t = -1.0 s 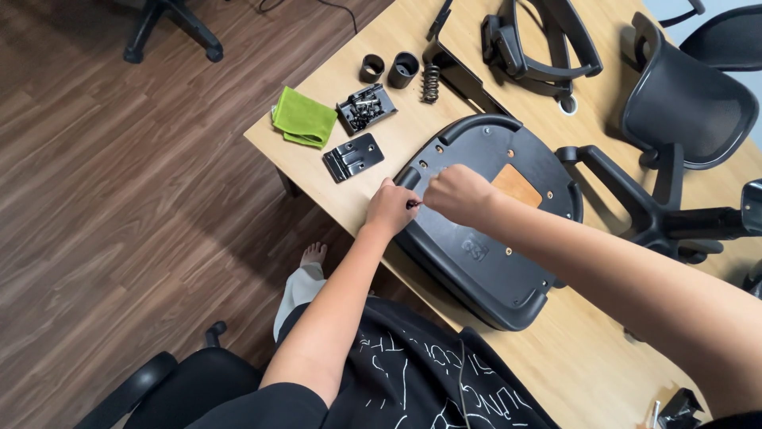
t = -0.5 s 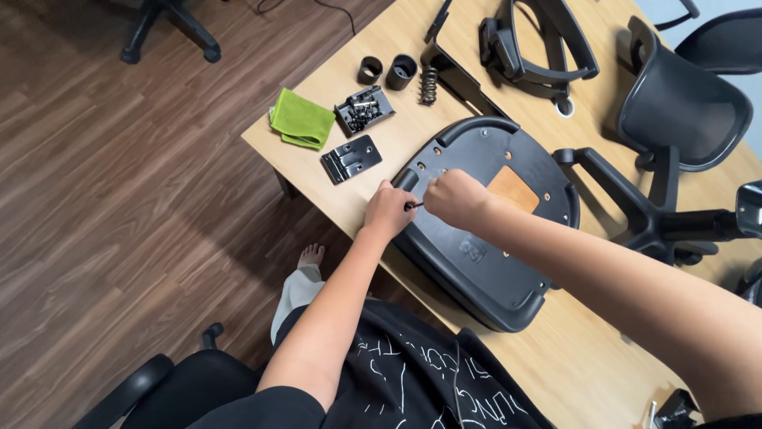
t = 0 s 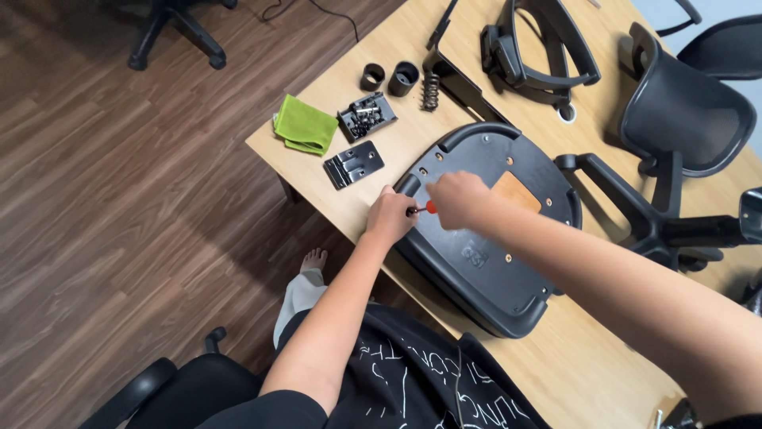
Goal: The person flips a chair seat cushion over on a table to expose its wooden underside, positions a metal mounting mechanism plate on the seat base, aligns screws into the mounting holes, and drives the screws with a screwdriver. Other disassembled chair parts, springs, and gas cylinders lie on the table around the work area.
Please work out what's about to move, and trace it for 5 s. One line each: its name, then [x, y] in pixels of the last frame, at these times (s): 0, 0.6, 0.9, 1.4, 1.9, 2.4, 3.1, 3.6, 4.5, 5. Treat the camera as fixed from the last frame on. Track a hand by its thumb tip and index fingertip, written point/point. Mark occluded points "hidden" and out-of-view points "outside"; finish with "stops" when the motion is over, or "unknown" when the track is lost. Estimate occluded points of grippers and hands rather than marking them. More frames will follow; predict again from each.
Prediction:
right hand: [449, 212]/[441, 199] [452, 215]/[439, 198] [456, 214]/[452, 207] [448, 214]/[451, 215] [441, 216]/[446, 217] [446, 213]/[445, 210] [446, 213]/[446, 213] [444, 212]/[445, 208] [444, 208]/[459, 206] [448, 210]/[445, 205]

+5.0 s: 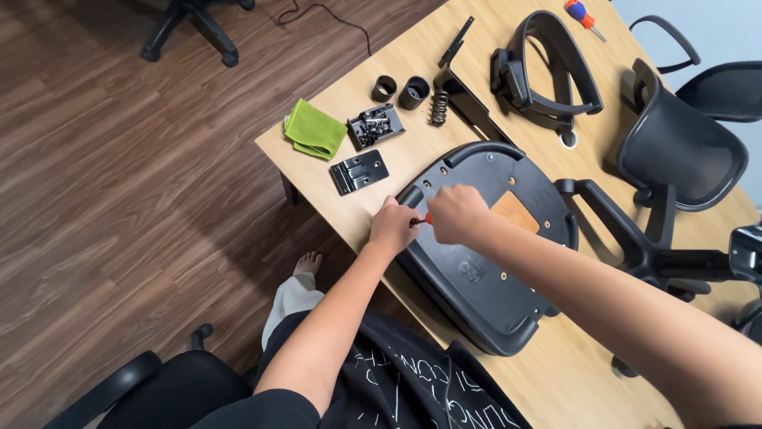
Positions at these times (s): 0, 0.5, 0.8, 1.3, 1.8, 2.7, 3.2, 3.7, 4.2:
right hand: [449, 225]/[446, 219] [447, 228]/[451, 232] [449, 224]/[449, 221] [446, 224]/[448, 224] [434, 215]/[449, 206] [439, 219]/[442, 210] [451, 220]/[446, 216] [434, 221]/[437, 218] [437, 223]/[431, 218]

